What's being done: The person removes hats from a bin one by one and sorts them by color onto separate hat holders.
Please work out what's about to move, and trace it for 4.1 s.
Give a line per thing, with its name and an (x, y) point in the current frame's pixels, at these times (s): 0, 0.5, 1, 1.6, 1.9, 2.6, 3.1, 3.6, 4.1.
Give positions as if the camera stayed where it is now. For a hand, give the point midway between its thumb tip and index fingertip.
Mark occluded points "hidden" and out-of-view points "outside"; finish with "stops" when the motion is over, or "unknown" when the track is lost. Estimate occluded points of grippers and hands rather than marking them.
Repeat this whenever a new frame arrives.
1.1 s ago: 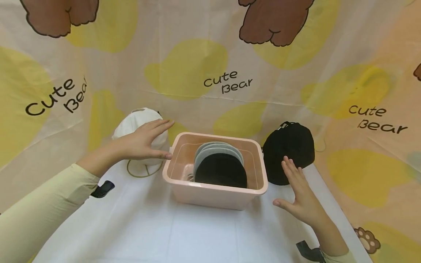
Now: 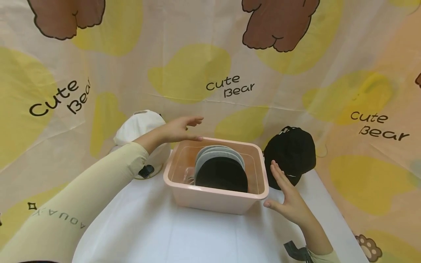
white Colorado baseball cap: (218, 147) (218, 147) (218, 147) (220, 146) (221, 146) (219, 143) (218, 140) (216, 136) (213, 130)
left hand: (201, 129) (205, 133) (205, 143) (205, 146) (206, 150) (206, 142) (205, 132) (201, 119) (196, 109)

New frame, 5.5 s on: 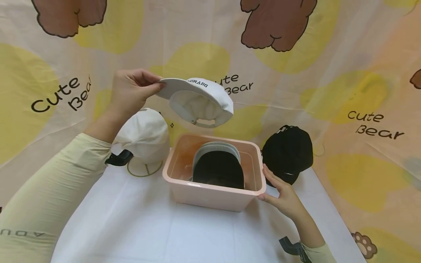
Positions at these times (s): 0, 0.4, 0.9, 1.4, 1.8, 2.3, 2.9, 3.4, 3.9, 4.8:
white Colorado baseball cap: (198, 101) (184, 94) (170, 92) (163, 92) (153, 96) (144, 109) (146, 120) (149, 126) (150, 132) (148, 127)
left hand: (160, 83) (146, 82) (131, 83) (123, 90) (114, 103) (107, 120) (109, 140) (109, 154) (110, 160) (110, 153)

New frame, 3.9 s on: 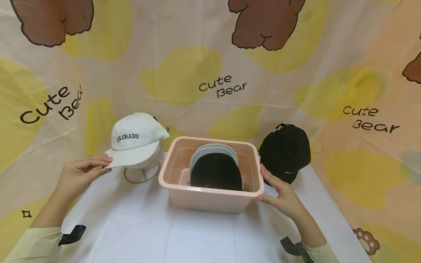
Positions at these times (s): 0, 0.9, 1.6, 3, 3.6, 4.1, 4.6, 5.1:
left hand: (104, 168) (103, 161) (115, 160) (169, 160) (195, 126) (202, 122) (208, 133) (204, 141)

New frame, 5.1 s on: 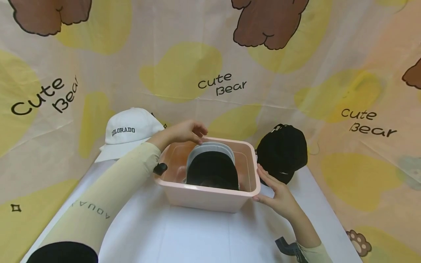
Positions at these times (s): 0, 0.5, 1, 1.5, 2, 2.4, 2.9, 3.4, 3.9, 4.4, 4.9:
white Colorado baseball cap: (212, 144) (212, 144) (214, 147) (216, 152) (216, 150) (215, 150) (213, 149) (210, 142) (212, 133) (213, 122) (204, 112)
left hand: (202, 139) (200, 145) (203, 148) (206, 154) (205, 150) (206, 146) (205, 146) (200, 129) (197, 118) (185, 107) (174, 100)

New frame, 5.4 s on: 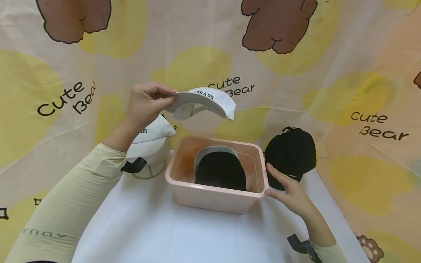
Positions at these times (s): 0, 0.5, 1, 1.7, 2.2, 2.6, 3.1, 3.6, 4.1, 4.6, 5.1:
white Colorado baseball cap: (204, 103) (199, 100) (195, 94) (194, 93) (191, 94) (190, 96) (188, 93) (188, 91) (186, 94) (183, 92) (177, 88)
left hand: (173, 96) (168, 93) (161, 87) (160, 88) (158, 90) (156, 91) (153, 90) (153, 87) (153, 85) (151, 85) (145, 82)
right hand: (264, 179) (262, 153) (248, 126) (228, 116) (216, 112) (210, 108) (209, 105) (212, 104) (215, 106) (214, 108) (225, 112)

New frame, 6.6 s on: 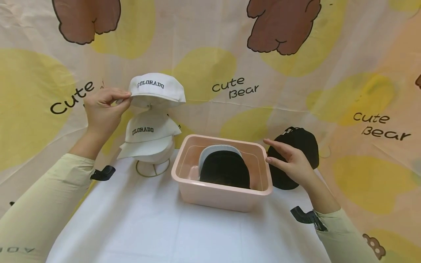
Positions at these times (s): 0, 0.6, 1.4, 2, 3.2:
white Colorado baseball cap: (157, 91) (153, 106) (152, 122) (150, 130) (150, 134)
left hand: (128, 95) (124, 121) (123, 142) (120, 157) (121, 165)
right hand: (264, 150) (265, 165) (264, 175) stops

